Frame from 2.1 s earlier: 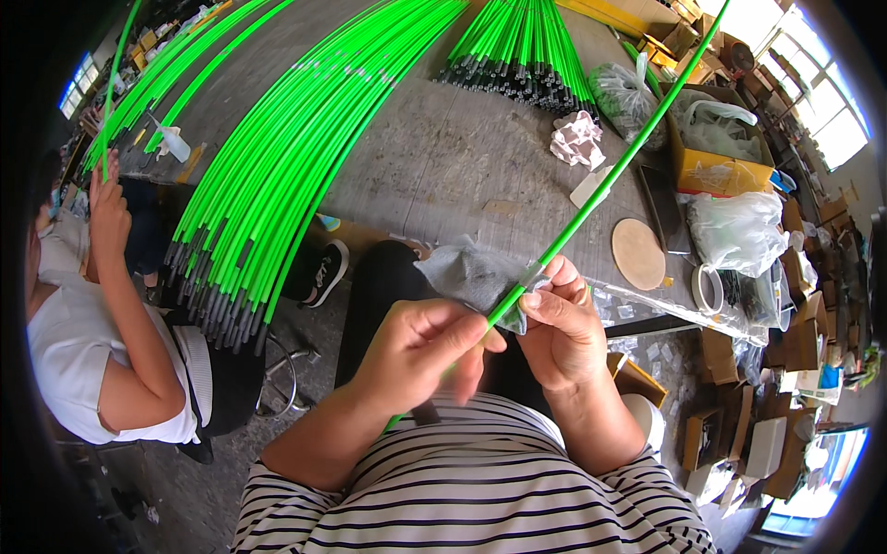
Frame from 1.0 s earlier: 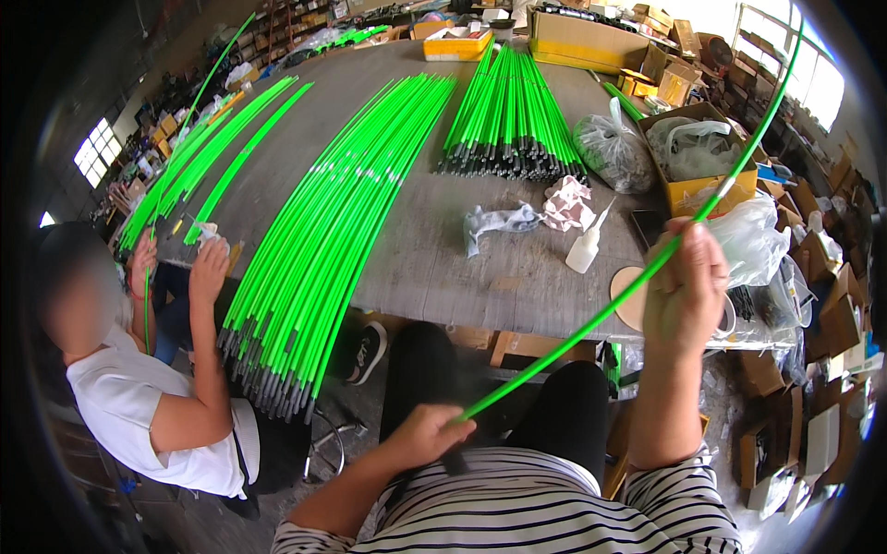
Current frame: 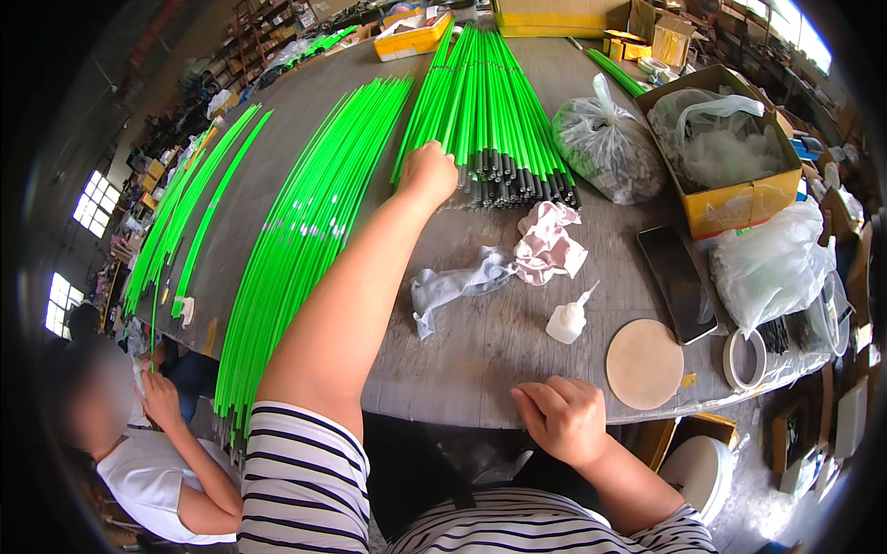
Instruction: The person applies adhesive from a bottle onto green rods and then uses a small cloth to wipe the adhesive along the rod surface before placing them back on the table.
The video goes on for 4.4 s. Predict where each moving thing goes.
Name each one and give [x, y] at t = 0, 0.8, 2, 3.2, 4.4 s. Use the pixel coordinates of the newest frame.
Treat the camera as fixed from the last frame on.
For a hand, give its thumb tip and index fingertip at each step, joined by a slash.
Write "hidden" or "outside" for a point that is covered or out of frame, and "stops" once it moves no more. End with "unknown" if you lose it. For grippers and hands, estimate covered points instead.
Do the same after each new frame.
green rod with black end: hidden [334, 264] [267, 358] [456, 456] [426, 415]
white glue bottle with long nozzle: [568, 320] [568, 320] [568, 320] [568, 320] [538, 503]
left hand: [453, 156]/[439, 151] [338, 333]/[325, 325] [297, 455]/[318, 463] [434, 512]/[442, 475] [430, 481]/[417, 440]
right hand: [523, 394]/[534, 397] [524, 383]/[540, 391] [531, 371]/[551, 380] [462, 459]/[450, 457] [523, 500]/[547, 476]

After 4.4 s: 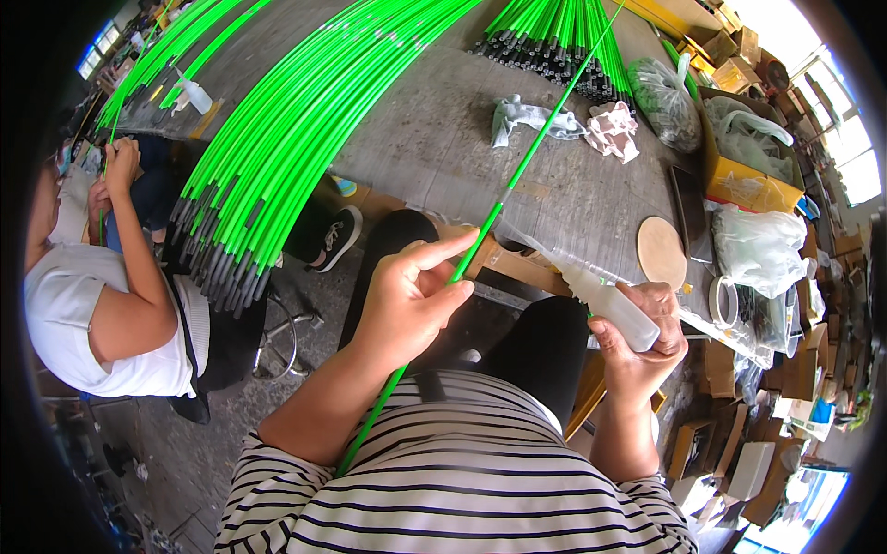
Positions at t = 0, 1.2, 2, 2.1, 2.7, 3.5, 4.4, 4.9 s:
green rod with black end: [500, 205] [500, 205] [501, 192] [504, 189] [504, 195] [555, 237] [534, 265] [535, 268]
white glue bottle with long nozzle: [617, 310] [606, 313] [622, 291] [629, 285] [625, 183] stops
left hand: [471, 291]/[475, 234] [470, 287]/[476, 237] [448, 258]/[474, 245] [448, 256]/[474, 245] [458, 260]/[469, 272] [501, 313]/[499, 322] [500, 322]/[483, 321] [501, 315]/[502, 338]
right hand: [581, 322]/[620, 288] [571, 324]/[609, 290] [613, 295]/[622, 282] [622, 287]/[630, 273] [605, 195]/[623, 191] [577, 234]/[554, 227] [537, 264]/[531, 263] [543, 269]/[537, 271]

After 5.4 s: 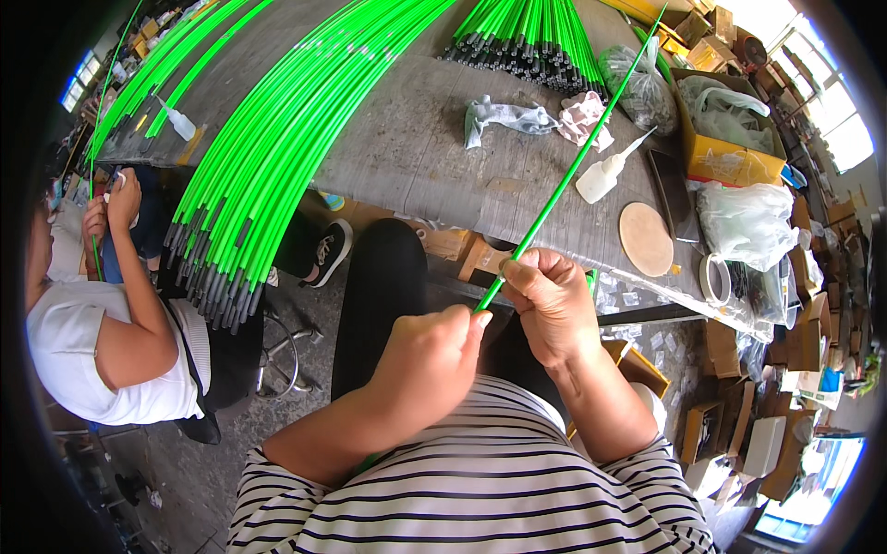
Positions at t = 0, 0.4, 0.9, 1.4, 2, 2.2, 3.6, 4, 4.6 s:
green rod with black end: [513, 259] [522, 267] [529, 264] [412, 189] [480, 183] [504, 199] [544, 237] [524, 221] [434, 158]
small grey cloth: [507, 118] [507, 118] [507, 118] [507, 118] [453, 211] [470, 217] [506, 241] [488, 228] [520, 118]
left hand: [487, 316]/[463, 344] [477, 301]/[439, 353] [487, 305]/[453, 361] [393, 222]/[375, 281] [444, 224]/[448, 283] [470, 246]/[478, 293] [499, 315]/[488, 319] [477, 281]/[475, 296] [387, 225]/[410, 263]
right hand: [512, 271]/[513, 269] [535, 277]/[525, 268] [523, 280]/[517, 277] [511, 150]/[521, 136] [502, 210]/[505, 201] [510, 231]/[505, 222] [544, 268]/[536, 253] [522, 252]/[516, 240] [494, 160]/[494, 155]

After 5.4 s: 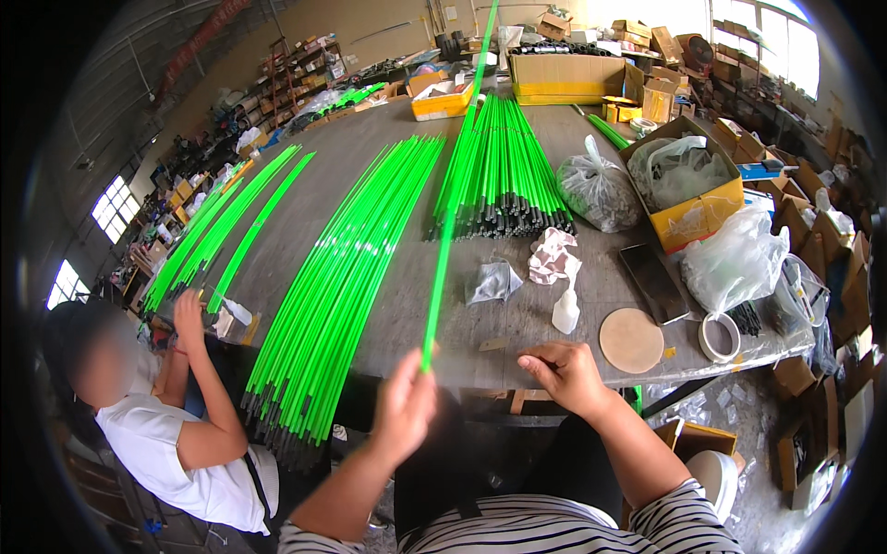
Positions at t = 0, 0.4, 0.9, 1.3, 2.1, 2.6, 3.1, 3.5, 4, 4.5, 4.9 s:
green rod with black end: [453, 201] [467, 148] hidden hidden hidden hidden hidden hidden hidden hidden hidden
left hand: [433, 376]/[438, 355] [447, 205]/[445, 187] [495, 235]/[493, 222] [451, 477]/[443, 472] [446, 478]/[442, 474] [449, 473]/[446, 467] [455, 484]/[445, 483] [440, 498]/[430, 498] [442, 486]/[434, 485] [302, 383]/[289, 381] [312, 377]/[300, 377]
right hand: [524, 361]/[528, 352] [527, 365]/[534, 365] [533, 357]/[546, 363] [525, 350]/[538, 353] [531, 347]/[545, 349] [540, 348]/[552, 355] [538, 340]/[553, 347] [551, 334]/[563, 340] [561, 333]/[573, 344] [555, 338]/[568, 349] [550, 340]/[564, 349]

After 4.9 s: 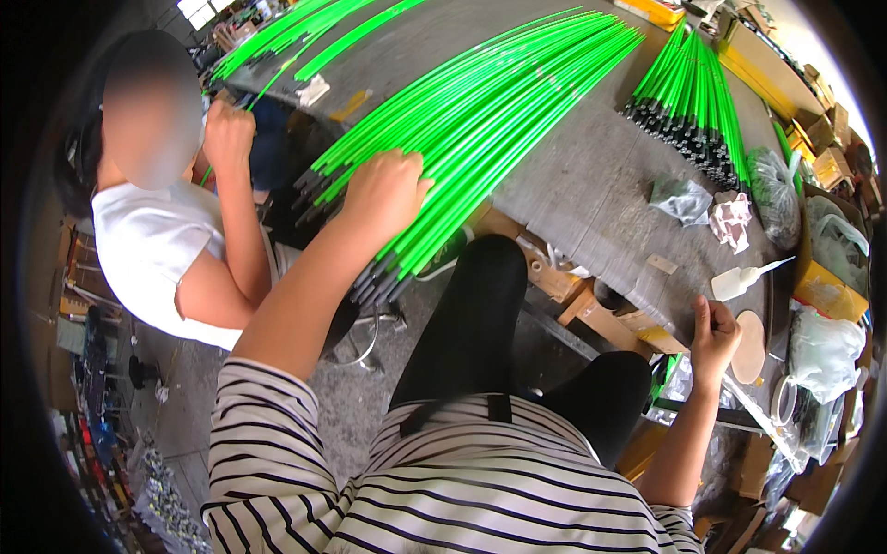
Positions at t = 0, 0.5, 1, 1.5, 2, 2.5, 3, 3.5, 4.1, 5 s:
green rod with black end: hidden [453, 143] [474, 185] [618, 299] [621, 309] [625, 308] [618, 290] [611, 272] stops
white glue bottle with long nozzle: [736, 281] [736, 281] [736, 281] [736, 281] [736, 281] [736, 281] [738, 283] [705, 363] [686, 371] [686, 373]
left hand: [426, 187]/[409, 180] [425, 183]/[407, 200] [472, 194]/[486, 223] [570, 346]/[587, 346] [574, 355]/[595, 319] [576, 357]/[596, 323] [571, 343]/[589, 306] [571, 343]/[583, 293] stops
right hand: [701, 300]/[701, 316] [702, 301]/[701, 318] [646, 300]/[642, 315] [631, 309]/[611, 317] [624, 317]/[605, 312] [627, 319]/[611, 314] [722, 283]/[750, 283] [689, 367]/[712, 351] [662, 378]/[693, 358] [661, 377]/[691, 361]

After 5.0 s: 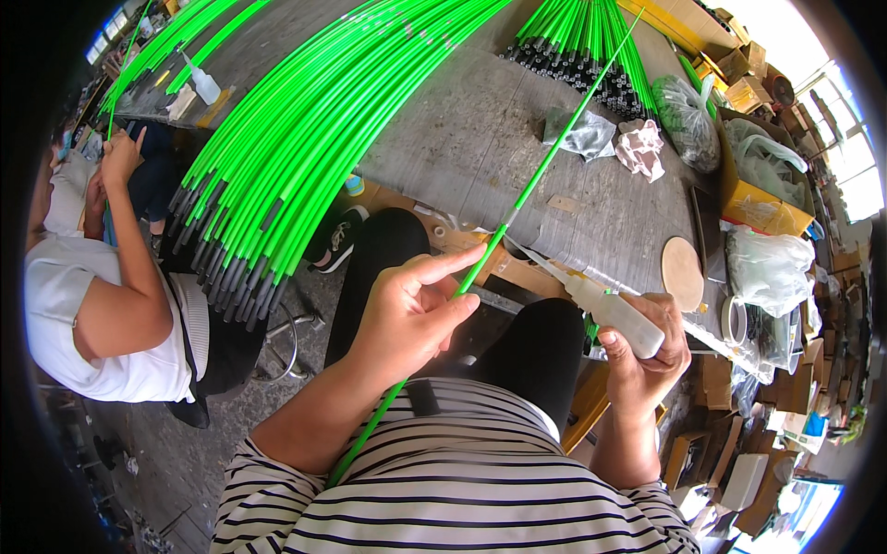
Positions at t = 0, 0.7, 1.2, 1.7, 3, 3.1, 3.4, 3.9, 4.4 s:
green rod with black end: [509, 222] [506, 223] [507, 218] [506, 212] [553, 253] [552, 254] [554, 257] [538, 270] [536, 265]
white glue bottle with long nozzle: [619, 319] [623, 326] [615, 322] [668, 274] [657, 214] stops
small flat brown blade: [564, 204] [564, 204] [564, 204] [564, 204] hidden hidden hidden [537, 292] hidden
left hand: [476, 308]/[482, 251] [466, 293]/[480, 253] [458, 280]/[483, 268] [458, 267]/[481, 260] [496, 311]/[514, 331] [497, 311]/[514, 331] [499, 315]/[516, 335] [505, 320]/[498, 329] [501, 323]/[487, 331]
right hand: [591, 328]/[623, 302] [593, 337]/[628, 309] [588, 336]/[621, 308] [665, 277]/[671, 258] [580, 244]/[554, 240] [579, 245]/[553, 241] [572, 255]/[555, 253] [554, 264]/[544, 260] [557, 250]/[549, 272]

